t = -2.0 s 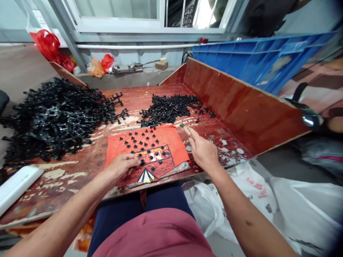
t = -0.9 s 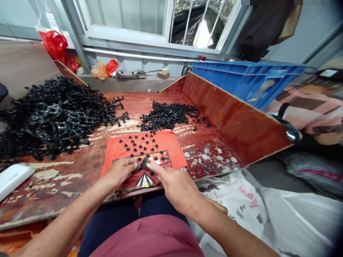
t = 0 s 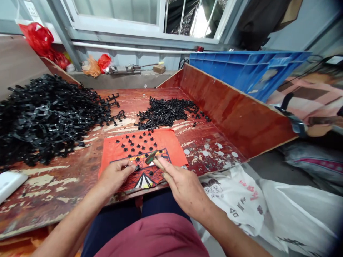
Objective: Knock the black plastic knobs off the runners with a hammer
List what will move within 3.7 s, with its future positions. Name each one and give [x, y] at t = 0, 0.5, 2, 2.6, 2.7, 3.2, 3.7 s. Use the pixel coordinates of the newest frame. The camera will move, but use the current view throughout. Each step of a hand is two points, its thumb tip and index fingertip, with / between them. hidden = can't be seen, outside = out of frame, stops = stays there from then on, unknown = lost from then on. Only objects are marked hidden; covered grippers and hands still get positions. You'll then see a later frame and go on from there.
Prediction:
small hammer with green head and wooden handle: [159, 164] [147, 167] [163, 155] [149, 163] [146, 165] [125, 171] [119, 188]
black plastic runner with knobs: [135, 167] [132, 169] [122, 176] [124, 178] [124, 178] [80, 185] [98, 192]
left hand: [140, 167]/[135, 172] [137, 167]/[132, 174] [134, 163]/[132, 165] [132, 166]/[132, 172] [132, 168]/[133, 173] [91, 173]/[89, 166] [108, 187]/[98, 172]
right hand: [166, 174]/[157, 155] [158, 177]/[145, 160] [163, 164]/[158, 154] [142, 173]/[142, 169] [138, 174]/[139, 170] [129, 172]/[125, 171] [117, 196]/[123, 199]

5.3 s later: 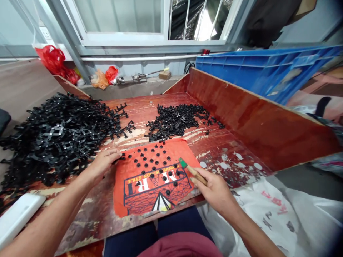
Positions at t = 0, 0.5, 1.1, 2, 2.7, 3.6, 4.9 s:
small hammer with green head and wooden handle: [195, 173] [199, 168] [197, 168] [139, 151] [137, 147] [138, 141] [135, 165]
black plastic runner with knobs: hidden [126, 155] [127, 155] [127, 156] [125, 156] [124, 155] [127, 191]
right hand: [192, 178]/[187, 171] [194, 172]/[190, 166] [194, 172]/[189, 165] [143, 155]/[135, 148] [141, 151]/[134, 147] [143, 147]/[135, 139] [137, 175]/[136, 176]

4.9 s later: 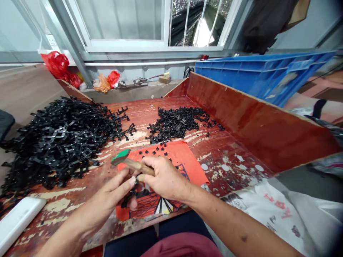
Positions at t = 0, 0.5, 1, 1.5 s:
small hammer with green head and wooden handle: [138, 166] [173, 163] [178, 170] [172, 170]
black plastic runner with knobs: [130, 193] [127, 172] [134, 167] [135, 167]
left hand: [138, 178]/[142, 169] [127, 163]/[125, 170] [134, 158]/[133, 164] [135, 159]/[132, 163]
right hand: [139, 177]/[139, 178] [173, 170]/[167, 163] [181, 174]/[172, 165] [175, 173]/[166, 166]

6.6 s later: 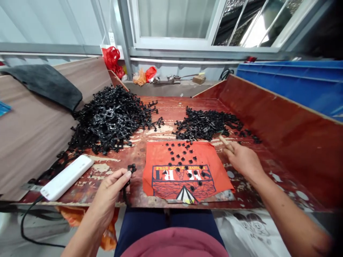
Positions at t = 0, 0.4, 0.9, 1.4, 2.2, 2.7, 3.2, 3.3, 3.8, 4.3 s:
small hammer with green head and wooden handle: [226, 144] [154, 157] [183, 150] [198, 186] [193, 184] [168, 159] [169, 152] [167, 158] [182, 152] [173, 166]
black plastic runner with knobs: [128, 180] [120, 178] [139, 166] [152, 160] [153, 159] [152, 158] [154, 159] [152, 159] [147, 165] [154, 179]
left hand: [133, 173]/[131, 181] [129, 167]/[126, 173] [146, 159]/[143, 165] [157, 156]/[154, 162] [156, 158]/[153, 163] [156, 156]/[153, 162] [157, 155]/[155, 164] [157, 155]/[155, 164] [153, 160]/[153, 166] [157, 176]/[149, 180]
right hand: [223, 150]/[222, 149] [157, 159]/[155, 161] [180, 157]/[174, 148] [201, 191]/[190, 180] [200, 188]/[187, 175] [173, 167]/[164, 155] [172, 162]/[164, 149] [171, 163]/[163, 151] [184, 161]/[175, 146] [178, 178]/[169, 160]

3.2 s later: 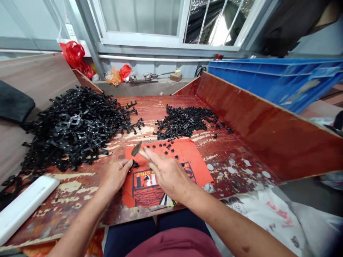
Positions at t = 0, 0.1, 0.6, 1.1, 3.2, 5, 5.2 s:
small hammer with green head and wooden handle: [146, 156] [144, 162] [158, 154] [150, 171] [160, 185] [184, 191] [181, 189]
black plastic runner with knobs: [132, 166] [130, 166] [124, 174] [134, 187] [33, 242] [140, 187] [140, 187]
left hand: [135, 160]/[135, 170] [136, 160]/[135, 169] [130, 167]/[132, 173] [135, 184]/[128, 190] [42, 235]/[37, 229] [146, 180]/[138, 191] [145, 181]/[137, 193]
right hand: [150, 166]/[140, 154] [150, 167]/[141, 156] [162, 163]/[152, 149] [156, 183]/[145, 165] [152, 182]/[147, 184] [188, 196]/[176, 185] [188, 194]/[175, 184]

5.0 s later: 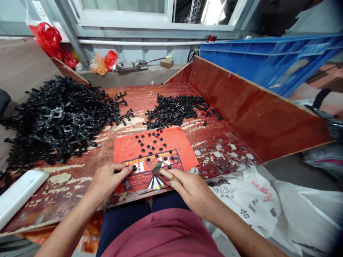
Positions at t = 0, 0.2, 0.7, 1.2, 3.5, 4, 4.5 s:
small hammer with green head and wooden handle: [167, 175] [165, 173] [163, 172] [143, 167] [157, 151] [161, 147] [149, 148]
black plastic runner with knobs: [128, 175] [127, 175] [128, 175] [126, 176] [131, 149] [122, 148] [82, 167]
left hand: [133, 168]/[126, 179] [132, 169]/[125, 180] [131, 169]/[127, 179] [130, 166]/[126, 179] [138, 148]/[134, 157] [130, 148]/[127, 156] [90, 161]/[87, 175]
right hand: [171, 179]/[160, 171] [170, 178]/[159, 170] [168, 177]/[158, 168] [147, 171]/[137, 159] [161, 158]/[153, 143] [160, 151]/[154, 142] [139, 150]/[137, 151]

